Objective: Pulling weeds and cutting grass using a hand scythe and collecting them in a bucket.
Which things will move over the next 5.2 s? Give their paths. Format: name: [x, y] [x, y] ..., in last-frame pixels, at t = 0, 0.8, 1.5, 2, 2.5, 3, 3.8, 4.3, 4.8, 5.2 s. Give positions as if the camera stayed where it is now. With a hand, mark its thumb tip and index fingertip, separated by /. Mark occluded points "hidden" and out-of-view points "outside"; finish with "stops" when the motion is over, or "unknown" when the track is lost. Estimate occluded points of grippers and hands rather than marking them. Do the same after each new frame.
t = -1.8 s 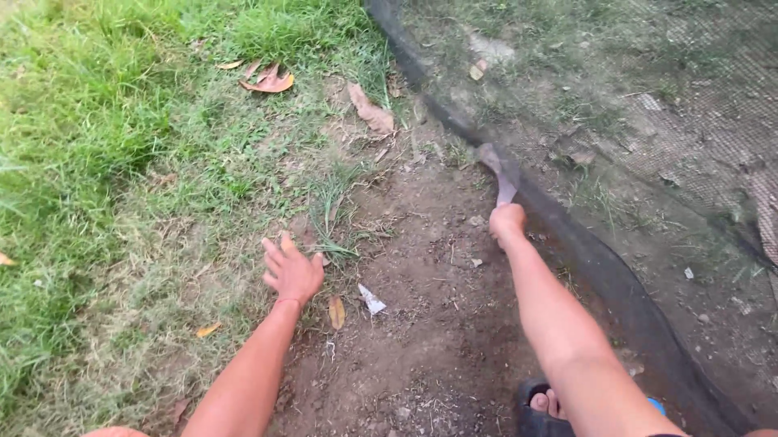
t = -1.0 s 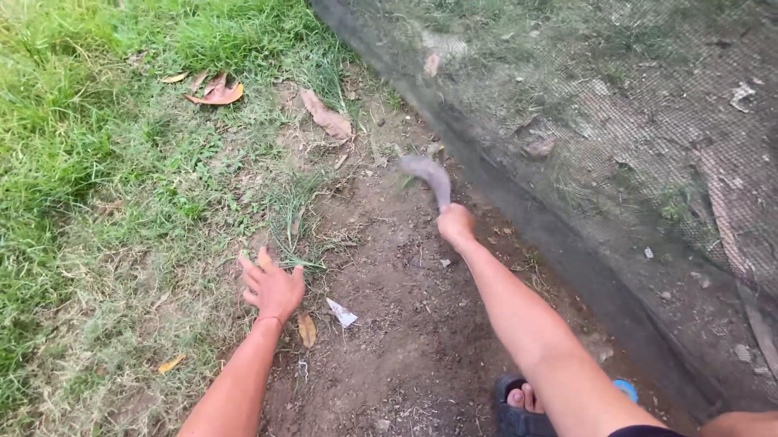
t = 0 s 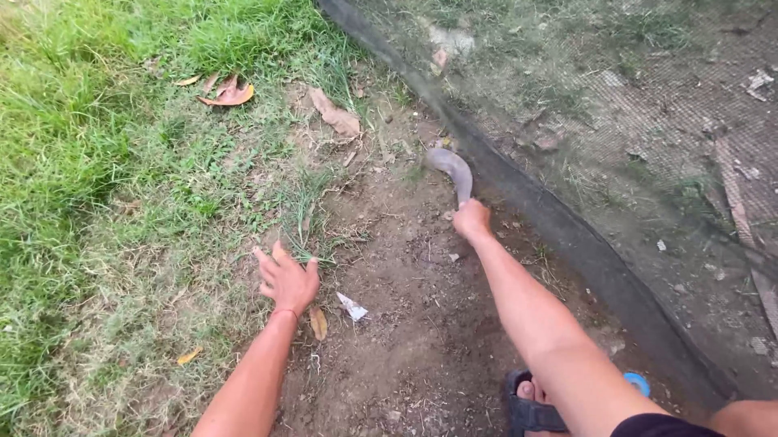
curved hand sickle: [461, 176] [477, 176] [454, 163] [466, 166] [460, 174] [445, 197] [457, 196] [491, 192] [483, 181] [461, 188]
left hand: [315, 260]/[272, 242] [317, 262]/[275, 242] [326, 265]/[287, 246] [328, 262]/[289, 243] [325, 264]/[284, 245] [324, 259]/[284, 241] [328, 258]/[288, 239] stops
right hand: [460, 209]/[465, 209] [464, 200]/[461, 206] [449, 199]/[450, 201] [454, 194]/[456, 200] [442, 206]/[436, 212] [437, 229]/[432, 238] [458, 231]/[459, 232] [473, 220]/[472, 227] [479, 213]/[483, 215] [469, 217]/[477, 216]

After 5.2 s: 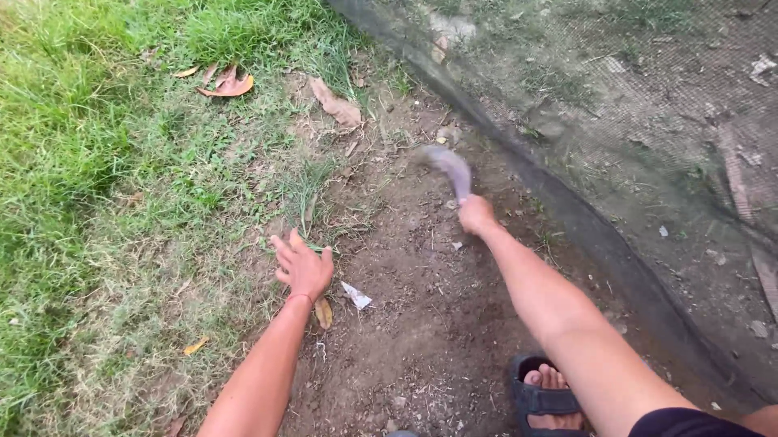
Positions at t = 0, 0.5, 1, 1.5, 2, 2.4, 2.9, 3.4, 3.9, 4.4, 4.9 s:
curved hand sickle: [458, 175] [497, 178] [508, 188] [504, 200] [486, 197] [550, 217] [524, 227] [489, 219] [467, 170] [431, 188] [433, 178]
left hand: [329, 249]/[289, 229] [336, 247]/[297, 224] [337, 245]/[299, 224] [340, 245]/[303, 223] [343, 242]/[306, 219] [343, 243]/[306, 221] [350, 244]/[313, 219] [350, 245]/[314, 222] [345, 248]/[310, 228] [340, 252]/[304, 235] [339, 250]/[301, 233]
right hand: [468, 204]/[475, 202] [473, 213]/[470, 216] [483, 218]/[480, 225] [497, 228]/[497, 233] [484, 227]/[485, 233] [515, 240]/[508, 245] [499, 248]/[497, 255] [487, 245]/[479, 253] [442, 201]/[436, 216] [434, 214]/[434, 224] [432, 209]/[436, 214]

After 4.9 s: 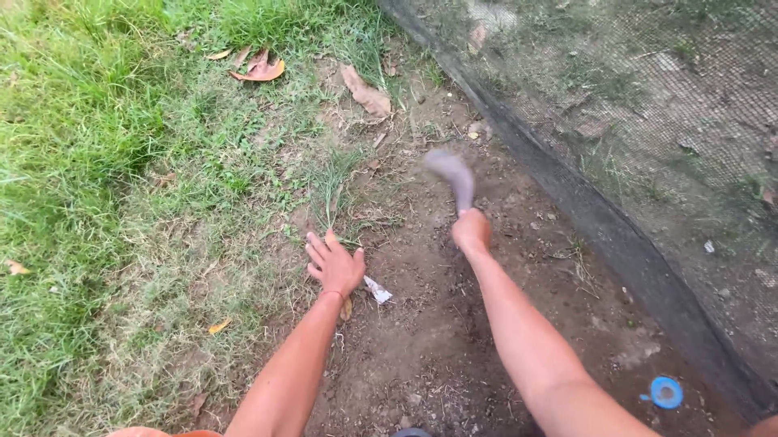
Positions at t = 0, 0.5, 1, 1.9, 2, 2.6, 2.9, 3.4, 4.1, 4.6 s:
curved hand sickle: [462, 182] [499, 169] [481, 182] [494, 199] [466, 203] [480, 191] [461, 193] [455, 191] [455, 188] [475, 178]
right hand: [459, 214]/[462, 219] [480, 206]/[481, 210] [470, 213]/[465, 224] [475, 231]/[474, 239] [461, 236]/[457, 242] [459, 224]/[459, 229] [460, 226]/[461, 233] [451, 223]/[453, 228] [462, 218]/[464, 221] [467, 216]/[469, 219]

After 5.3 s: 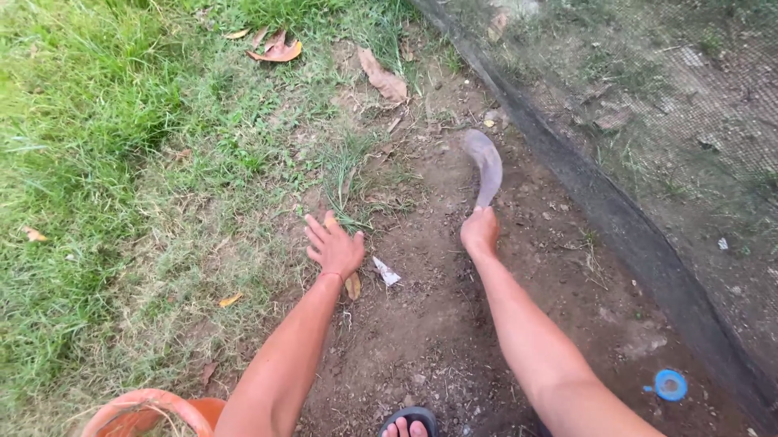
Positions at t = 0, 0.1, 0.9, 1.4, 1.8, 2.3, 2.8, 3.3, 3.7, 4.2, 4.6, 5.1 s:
curved hand sickle: [490, 174] [465, 181] [485, 123] [484, 119] [435, 146] [440, 115] [470, 93] [424, 132] [429, 121] [441, 104] [466, 87] [437, 115]
left hand: [361, 234]/[325, 212] [359, 234]/[323, 213] [363, 234]/[329, 208] [372, 227]/[340, 200] [371, 224]/[339, 197] [371, 219]/[337, 197] [370, 211]/[337, 189] [367, 208]/[336, 185] [363, 208]/[331, 185] [362, 210]/[338, 194] [354, 203]/[350, 195] [353, 204]/[350, 198]
right hand: [474, 207]/[474, 214] [467, 212]/[467, 219] [474, 160]/[474, 159] [471, 152]/[472, 157] [445, 169]/[445, 182] [447, 142]/[447, 152] [458, 123]/[454, 133] [442, 156]/[443, 167] [444, 144]/[448, 155] [445, 140]/[447, 142] [460, 121]/[461, 127] [447, 140]/[451, 145]

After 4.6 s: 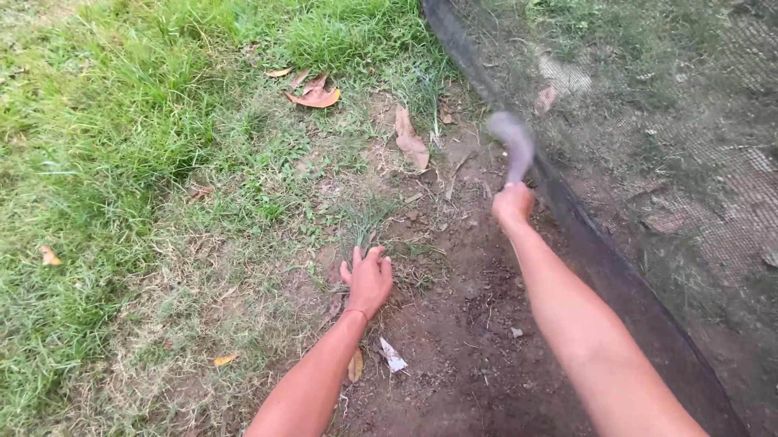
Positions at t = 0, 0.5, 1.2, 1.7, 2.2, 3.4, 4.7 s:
curved hand sickle: [519, 151] [484, 174] [474, 188] [432, 204] [457, 219] [437, 323] [346, 345]
bunch of green grass and weeds: [366, 226] [366, 226] [366, 226] [366, 226] [366, 226] [357, 377] [316, 399]
left hand: [387, 262]/[384, 251] [387, 262]/[383, 253] [399, 269]/[368, 241] [389, 274]/[354, 244] [361, 264]/[324, 243] [380, 347]/[357, 295] [304, 396]/[300, 375]
right hand: [508, 185]/[508, 190] [491, 201]/[495, 206] [474, 217]/[473, 231] [436, 239]/[440, 240] [492, 235]/[493, 241] [438, 362]/[438, 364] [361, 383]/[367, 388]

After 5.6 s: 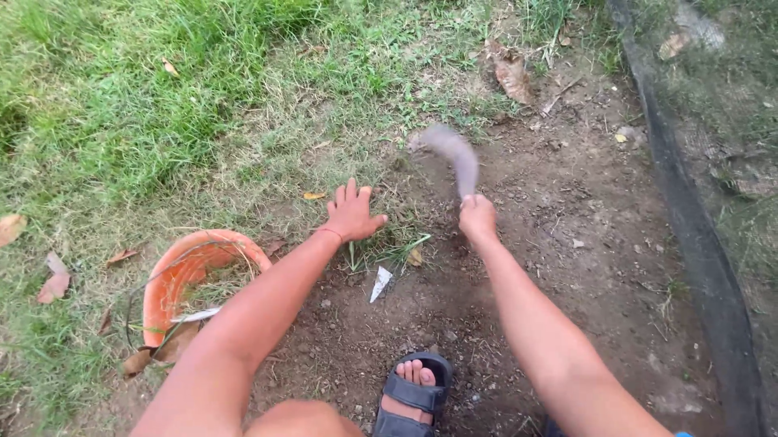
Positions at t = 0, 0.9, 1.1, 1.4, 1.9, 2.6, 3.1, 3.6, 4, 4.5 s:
curved hand sickle: [464, 164] [459, 179] [424, 207] [556, 179] [541, 192] [576, 157] [597, 130] [546, 118] [520, 134] [527, 126]
left hand: [386, 220]/[370, 188] [385, 218]/[361, 177] [387, 215]/[364, 174] [388, 218]/[366, 177] [394, 207]/[371, 169] [393, 210]/[372, 170] [398, 213]/[377, 173] [405, 209]/[383, 168] [422, 210]/[395, 165] [441, 202]/[417, 158]
right hand: [467, 196]/[463, 204] [469, 209]/[464, 220] [441, 236]/[442, 245] [523, 215]/[518, 219] [517, 225]/[517, 231] [538, 182]/[527, 187] [551, 158]/[546, 154] [525, 153]/[520, 154] [507, 168]/[503, 170] [499, 154]/[493, 161]

